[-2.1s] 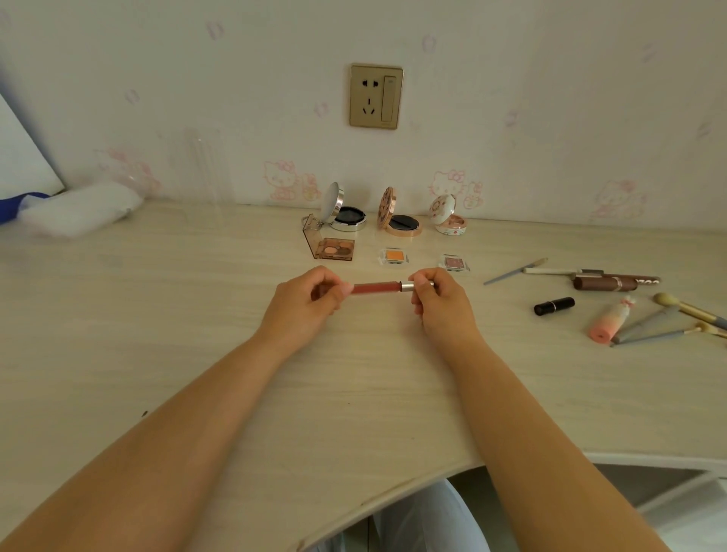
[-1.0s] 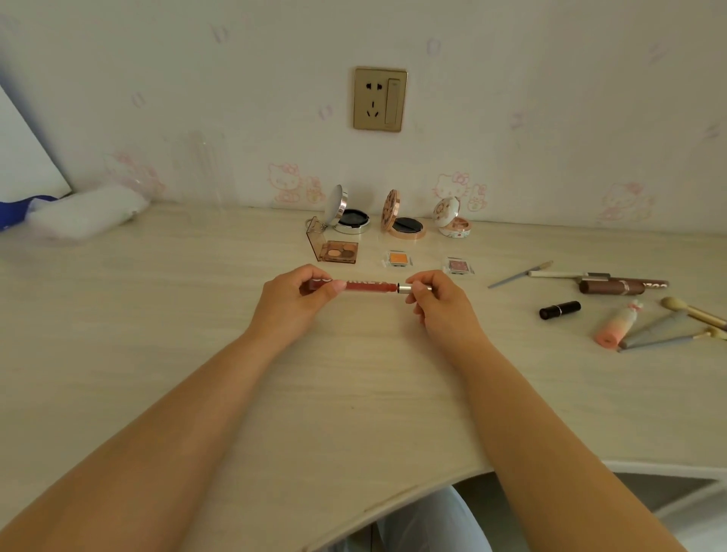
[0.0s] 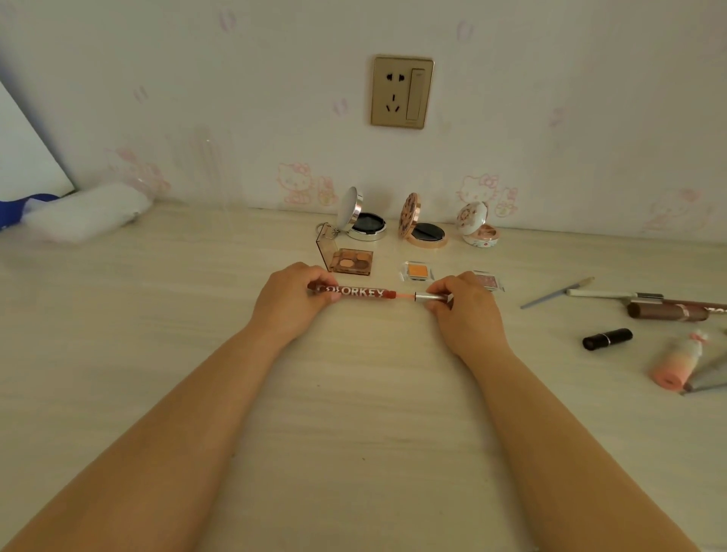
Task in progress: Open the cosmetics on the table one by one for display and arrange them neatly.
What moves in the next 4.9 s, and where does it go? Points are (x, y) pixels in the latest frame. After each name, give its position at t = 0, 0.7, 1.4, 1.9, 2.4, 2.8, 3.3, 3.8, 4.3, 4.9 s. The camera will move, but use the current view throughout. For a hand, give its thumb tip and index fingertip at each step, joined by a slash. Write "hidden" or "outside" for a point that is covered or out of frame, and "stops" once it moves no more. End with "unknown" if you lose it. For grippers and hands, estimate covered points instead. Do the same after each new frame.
brown COLORKEY lip gloss with gold cap: (695, 303) (695, 303) (695, 303) (695, 303) (695, 303) (695, 303) (695, 303) (671, 303) (683, 254) (416, 287)
left hand: (338, 293)/(337, 283) (335, 289)/(336, 282) (346, 294)/(335, 272) (353, 299)/(344, 278) (409, 313)/(409, 294) (662, 367)/(666, 356) (661, 291)/(663, 291) (643, 295)/(633, 290) (677, 235)/(663, 214) (405, 296)/(399, 288)
right hand: (430, 296)/(427, 288) (432, 295)/(427, 286) (425, 297)/(428, 283) (422, 302)/(426, 284) (481, 305)/(480, 300) outside outside (709, 299)/(692, 288) (672, 257)/(677, 251) (451, 261)/(441, 280)

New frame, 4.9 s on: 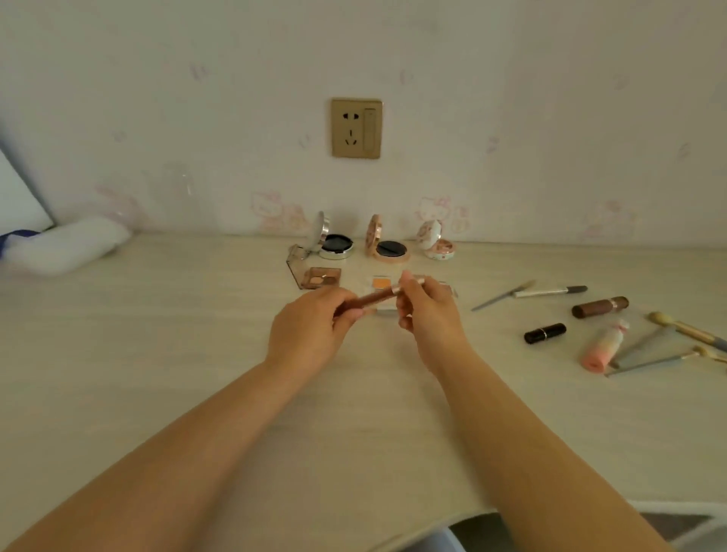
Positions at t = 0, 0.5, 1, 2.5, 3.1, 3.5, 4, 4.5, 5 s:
brown COLORKEY lip gloss with gold cap: (375, 297) (353, 323) (348, 328) (340, 327) (343, 328) (348, 309) (344, 321) stops
left hand: (365, 305)/(361, 299) (337, 320)/(333, 325) (342, 335)/(337, 323) (326, 325)/(326, 317) (324, 325)/(325, 317) (328, 313)/(326, 302) (321, 321)/(315, 311) (317, 316)/(316, 307) (316, 316)/(316, 306)
right hand: (403, 272)/(395, 289) (386, 297)/(393, 318) (384, 304)/(386, 321) (372, 322)/(370, 316) (374, 331)/(373, 316) (383, 309)/(381, 300) (389, 321)/(389, 311) stops

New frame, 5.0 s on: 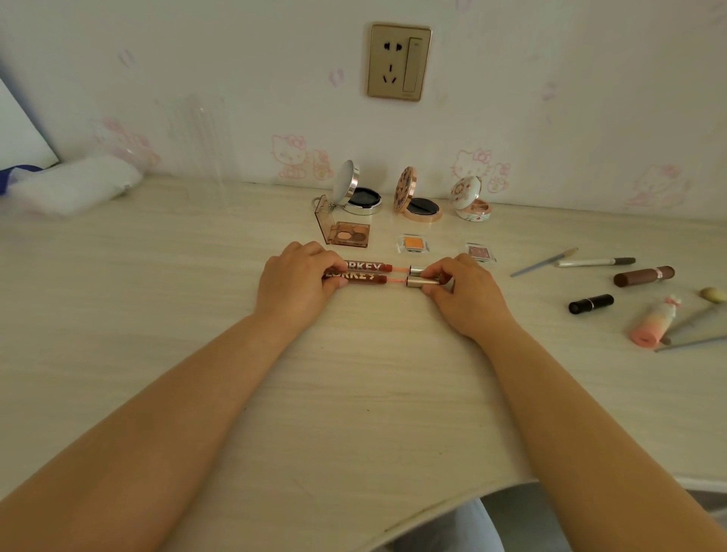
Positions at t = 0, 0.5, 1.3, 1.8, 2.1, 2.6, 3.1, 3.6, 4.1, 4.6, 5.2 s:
pink and white lip gloss tube: (655, 322) (655, 322) (655, 322) (667, 320) (650, 314) (516, 301) (381, 290) (379, 300) (381, 297) stops
left hand: (346, 273)/(345, 263) (351, 275)/(346, 262) (480, 303)/(477, 282) (663, 329)/(643, 311) (645, 324)/(623, 310) (498, 309)/(498, 288) (356, 293)/(366, 274) (369, 299)/(370, 282) (365, 298)/(369, 276) (368, 299)/(368, 279) (363, 295)/(365, 275)
right hand: (424, 282)/(421, 271) (421, 284)/(421, 271) (525, 288)/(524, 290) (696, 351)/(685, 333) (688, 349)/(673, 334) (547, 304)/(541, 282) (388, 293)/(388, 274) (385, 312)/(394, 297) (382, 308)/(396, 278) (388, 307)/(397, 287) (389, 303)/(390, 284)

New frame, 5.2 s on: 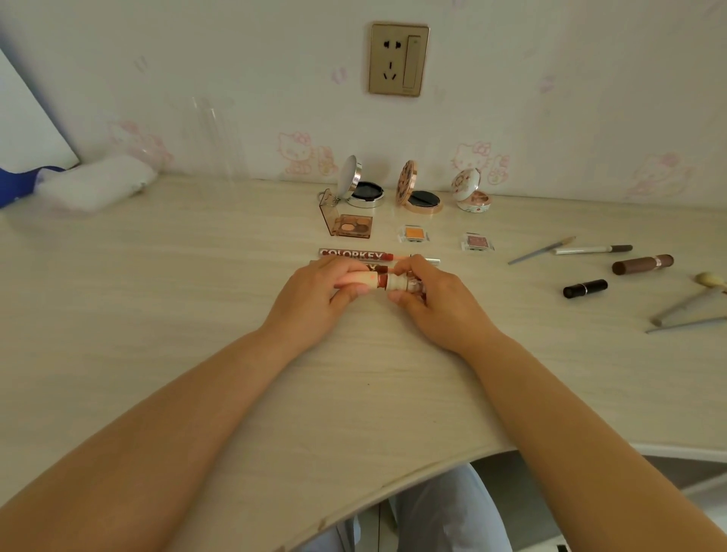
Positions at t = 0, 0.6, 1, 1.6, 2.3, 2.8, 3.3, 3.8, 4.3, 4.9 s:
pink and white lip gloss tube: (381, 280) (368, 281) (356, 281) stops
black lipstick: (575, 291) (575, 291) (575, 291) (575, 291) (575, 291) (575, 291) (575, 291) (575, 291) (561, 266) (470, 262)
left hand: (364, 281)/(366, 263) (353, 282)/(357, 266) (339, 285)/(342, 265) (338, 287)/(342, 270) (335, 286)/(338, 266) (346, 289)/(340, 253) (502, 279)/(507, 260) (593, 294)/(575, 269) (585, 262)/(580, 259) (465, 259)/(471, 282)
right hand: (389, 289)/(390, 270) (379, 282)/(379, 275) (367, 286)/(373, 269) (371, 285)/(375, 269) (368, 286)/(375, 269) (366, 287)/(377, 263) (554, 277)/(552, 271) (623, 296)/(619, 290) (603, 260)/(604, 252) (472, 254)/(471, 271)

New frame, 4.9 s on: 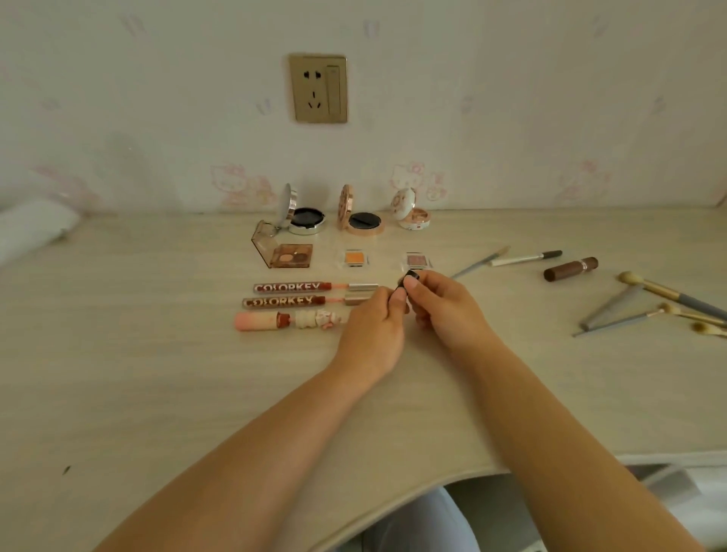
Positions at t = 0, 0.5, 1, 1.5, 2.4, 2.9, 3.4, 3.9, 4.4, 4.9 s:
black lipstick: (401, 287) (400, 290) (404, 288) (412, 271) (420, 270) stops
black lipstick cap: hidden hidden hidden (456, 262) (441, 266) stops
brown lipstick with gold trim: (573, 269) (573, 269) (573, 269) (573, 269) (573, 269) (573, 269) (573, 269) (573, 269) (571, 268) (530, 279)
left hand: (397, 284)/(405, 307) (403, 286)/(403, 319) (400, 285)/(412, 316) (412, 274)/(424, 282) (428, 270)/(411, 264) (423, 269)/(406, 263) (451, 267)/(428, 234) (555, 281)/(546, 261) (556, 271)/(547, 261) (534, 271)/(525, 257)
right hand: (403, 278)/(402, 296) (405, 279)/(398, 294) (405, 285)/(393, 292) (449, 265)/(442, 266) (437, 268)/(440, 268) (434, 273)/(435, 267) (461, 272)/(462, 260) (611, 270)/(605, 268) (600, 280)/(595, 281) (539, 291)/(540, 276)

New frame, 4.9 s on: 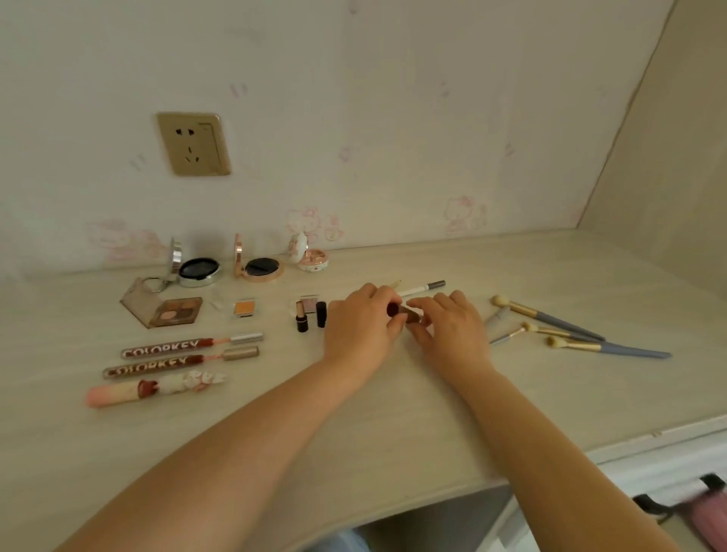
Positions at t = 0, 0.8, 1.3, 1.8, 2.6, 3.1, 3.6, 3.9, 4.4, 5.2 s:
brown lipstick with gold trim: (407, 313) (271, 343) (269, 349) (268, 350) (298, 334) (329, 332) (300, 325) stops
brown lipstick cap: hidden hidden hidden hidden (291, 313) (346, 293) (328, 317) (322, 326) stops
left hand: (405, 306)/(399, 293) (271, 344)/(269, 351) (272, 347)/(274, 352) (276, 349)/(271, 364) (309, 331)/(317, 325) (339, 344)/(332, 330) (313, 329)/(305, 321) (314, 330)/(306, 321) (310, 333)/(304, 325) (315, 331)/(286, 289)
right hand: (416, 323)/(416, 309) (288, 322)/(278, 344) (279, 328)/(277, 342) (281, 329)/(276, 347) (306, 303)/(299, 315) (359, 290)/(346, 303) (333, 317)/(334, 314) (329, 321)/(338, 318) (327, 328)/(336, 323) (364, 335)/(357, 315)

